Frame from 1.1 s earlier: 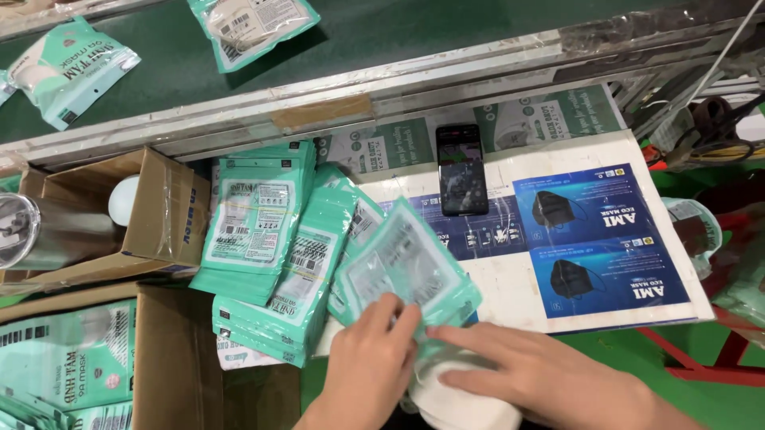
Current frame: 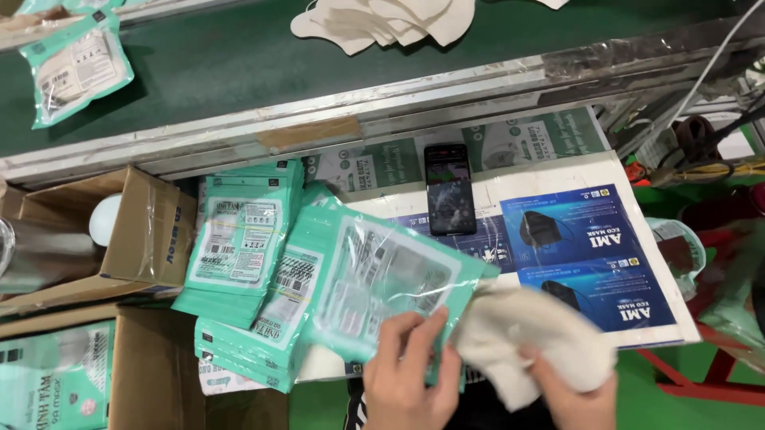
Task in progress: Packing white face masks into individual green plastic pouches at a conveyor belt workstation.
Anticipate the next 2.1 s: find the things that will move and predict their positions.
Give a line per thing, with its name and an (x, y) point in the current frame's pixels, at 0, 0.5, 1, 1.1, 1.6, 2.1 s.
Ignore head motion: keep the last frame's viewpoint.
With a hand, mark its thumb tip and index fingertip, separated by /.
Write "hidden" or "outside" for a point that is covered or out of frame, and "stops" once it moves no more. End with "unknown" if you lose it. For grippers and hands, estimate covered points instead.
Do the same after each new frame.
green plastic mask pouch: (394, 290) (385, 313) (424, 300) (417, 296) (438, 307) (503, 366)
stack of white face masks: (532, 340) (482, 354) (461, 331) (451, 334) (443, 322) hidden
left hand: (445, 345)/(442, 312) (458, 347)/(454, 336) (482, 381)/(483, 364) (461, 374)/(464, 357) (468, 388)/(469, 376) (476, 371)/(480, 339)
right hand: (527, 356)/(541, 324) (493, 356)/(490, 330) (478, 368)/(476, 332) (470, 366)/(477, 329) (471, 357)/(486, 331) (541, 365)/(521, 338)

